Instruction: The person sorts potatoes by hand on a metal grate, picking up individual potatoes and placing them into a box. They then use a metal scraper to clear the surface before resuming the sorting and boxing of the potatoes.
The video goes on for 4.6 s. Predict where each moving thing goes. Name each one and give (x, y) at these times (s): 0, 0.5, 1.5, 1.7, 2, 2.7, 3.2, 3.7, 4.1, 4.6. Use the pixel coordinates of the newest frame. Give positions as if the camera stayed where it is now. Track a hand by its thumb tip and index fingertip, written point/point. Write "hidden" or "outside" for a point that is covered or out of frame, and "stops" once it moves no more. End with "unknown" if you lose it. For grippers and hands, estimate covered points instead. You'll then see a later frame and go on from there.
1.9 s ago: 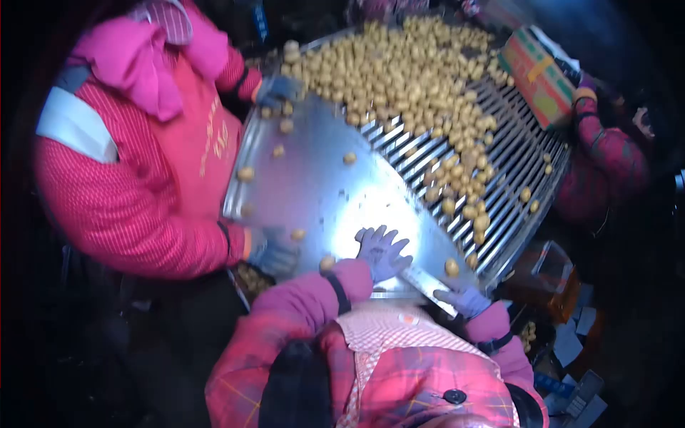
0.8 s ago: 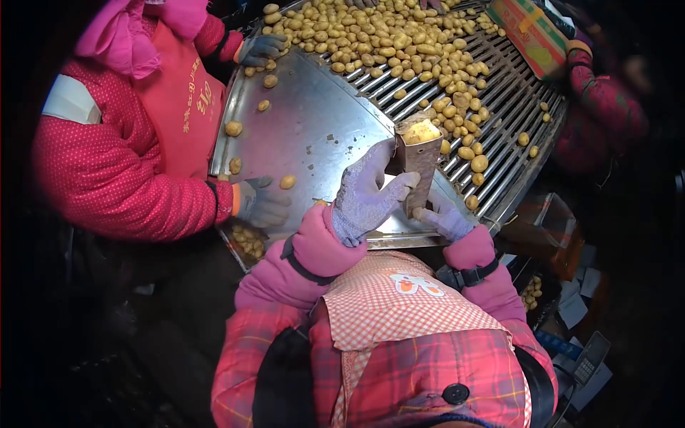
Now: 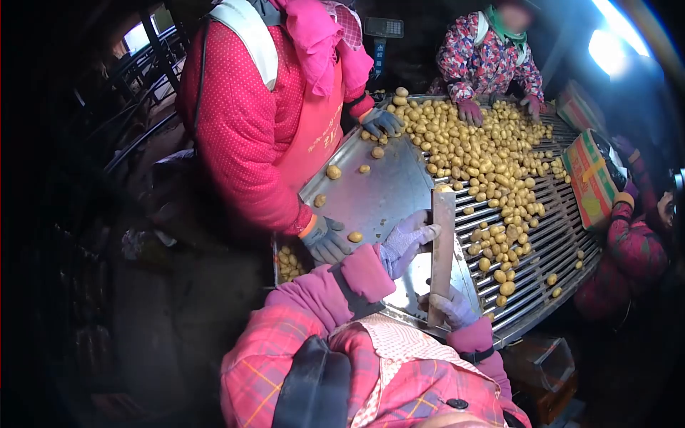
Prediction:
rectangular metal scraper bar: (442, 255) (446, 289) (512, 354) (516, 350) (509, 362) (485, 322) (473, 314) (464, 294) (449, 296) (504, 357)
left hand: (438, 227)/(443, 219) (438, 261)/(444, 261) (447, 300)/(450, 304) (447, 296)/(451, 302) (446, 294)/(448, 299) (473, 275)/(479, 273) (461, 256)/(465, 269) (451, 259)/(459, 241) (435, 261)/(449, 247) (423, 278)/(428, 280)
right hand: (435, 298)/(428, 287) (438, 335)/(438, 325) (504, 393)/(515, 387) (503, 397)/(514, 390) (504, 398)/(514, 391) (468, 373)/(481, 360) (470, 368)/(486, 346) (462, 350)/(483, 325) (436, 353)/(447, 336) (501, 395)/(519, 379)

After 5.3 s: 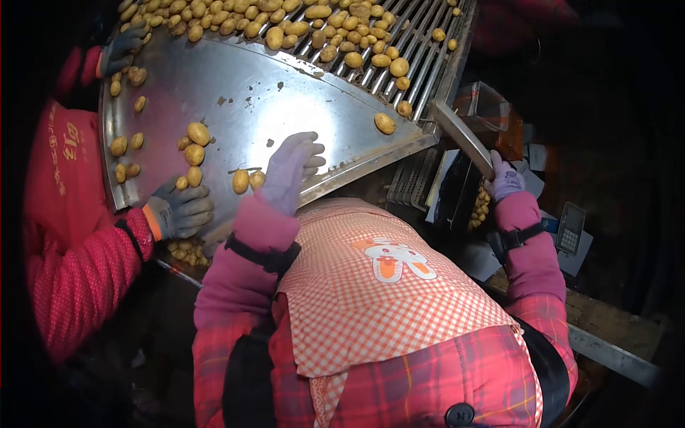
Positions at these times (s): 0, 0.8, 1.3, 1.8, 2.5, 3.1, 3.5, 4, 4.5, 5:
rectangular metal scraper bar: (464, 137) (407, 151) (418, 95) (409, 101) (422, 114) (390, 118) (342, 107) (323, 47) (306, 129) (305, 202)
left hand: (306, 141)/(312, 137) (385, 134)/(370, 99) (405, 120)/(395, 68) (393, 122)/(391, 81) (404, 142)/(415, 96) (424, 168)/(435, 136) (385, 161)/(399, 129) (311, 77)/(305, 37) (288, 114)/(290, 93) (349, 209)/(327, 166)
right hand: (489, 178)/(497, 145) (421, 197)/(429, 153) (449, 97)/(454, 54) (424, 95)/(392, 78) (452, 100)/(408, 84) (443, 151)/(424, 129) (404, 145)/(391, 120) (388, 97)/(381, 63) (322, 163)/(311, 136) (339, 184)/(316, 166)

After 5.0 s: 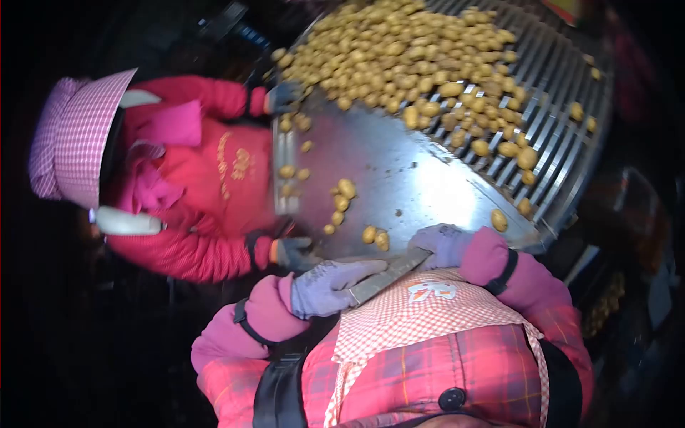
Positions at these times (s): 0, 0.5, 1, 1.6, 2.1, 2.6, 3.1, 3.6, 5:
rectangular metal scraper bar: (387, 276) (394, 278) (391, 268) (378, 169) (321, 178) (321, 178) (321, 178) (321, 178) hidden
oval yellow potato: (499, 219) (499, 219) (499, 219) (499, 219) (499, 219) (495, 222) (449, 241) (449, 241) hidden
bunch of yellow potatoes: hidden hidden hidden (462, 106) (462, 106) (462, 106) (462, 106) (462, 106) (427, 90)
left hand: (364, 302)/(381, 267) (376, 287)/(384, 264) (373, 268)/(377, 251) (360, 264)/(364, 253) (337, 273)/(339, 264) (373, 270)/(372, 255) (399, 261)/(381, 234) (416, 239)/(404, 210) (389, 49)/(377, 31)
right hand: (419, 271)/(411, 250) (424, 268)/(414, 251) (426, 259)/(415, 241) (397, 164)/(407, 146) (503, 223)/(507, 210) (502, 224)/(509, 214) (493, 209)/(498, 195) (468, 166)/(476, 144) (425, 33)/(425, 14)

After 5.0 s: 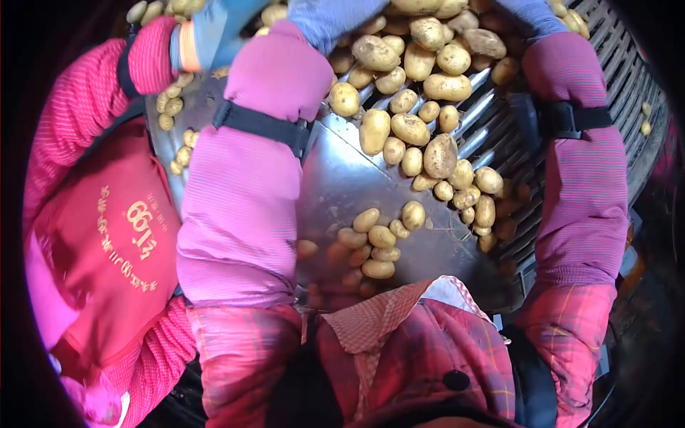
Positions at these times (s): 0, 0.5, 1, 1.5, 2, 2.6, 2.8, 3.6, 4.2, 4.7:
bunch of yellow potatoes: (423, 59) (387, 144) (371, 259) (371, 259) (371, 259) (371, 259) (371, 259) hidden hidden hidden
brownish blemished potato: hidden hidden hidden hidden hidden (436, 255) (431, 303) (430, 314) (420, 312) (414, 307)
spotted oval potato: hidden hidden hidden hidden hidden hidden hidden (449, 314) (444, 309) (448, 294)
pale yellow potato: hidden hidden hidden hidden hidden hidden hidden (312, 262) (356, 309) (396, 307)
left hand: outside (363, 176)/(356, 120) (328, 323)/(312, 315) (328, 315)/(305, 301) (332, 315)/(310, 301) (327, 320)/(306, 308) (327, 321)/(308, 309) (337, 289)/(327, 257) (340, 316)/(359, 300) (406, 327)/(397, 289)
right hand: outside (394, 146)/(389, 89) (439, 281)/(445, 257) (340, 290)/(319, 283) (417, 319)/(430, 308) (427, 257)/(437, 238) (411, 310)/(428, 278) (428, 313)/(438, 314) (456, 321)/(431, 291) (459, 305)/(438, 275)

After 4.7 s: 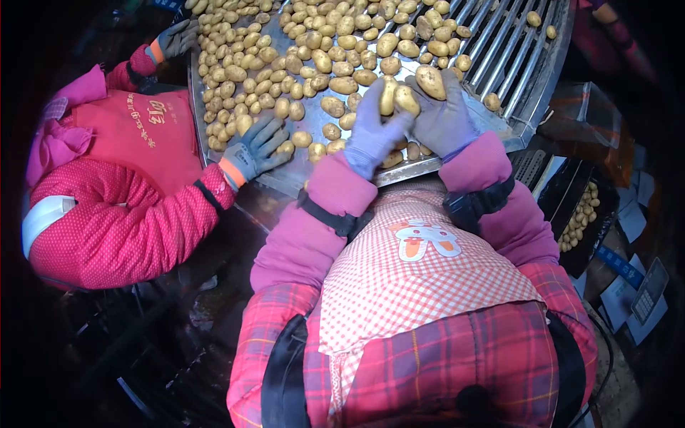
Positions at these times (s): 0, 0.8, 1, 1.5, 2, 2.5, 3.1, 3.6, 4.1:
brownish blemished potato: (407, 101) (448, 110) (450, 94) (488, 109) (511, 97) (411, 131) (445, 133) hidden hidden
spotted oval potato: (430, 81) (432, 73) (481, 68) (570, 204) hidden hidden hidden hidden hidden
pale yellow potato: (389, 95) (452, 91) (468, 91) (559, 212) hidden hidden hidden hidden hidden
left hand: (405, 111)/(385, 84) (437, 122)/(449, 91) (455, 111)/(450, 71) (495, 85)/(494, 84) (517, 101)/(508, 80) (404, 121)/(410, 110) (424, 123)/(423, 105) (401, 104)/(406, 103) (365, 127)/(364, 118)
right hand: (440, 79)/(416, 73) (453, 69)/(415, 69) (506, 70)/(461, 64) (573, 200)/(569, 194) (542, 136)/(553, 103) (406, 156)/(409, 102) (435, 143)/(440, 106) (583, 165)/(584, 166) (594, 85)/(586, 76)

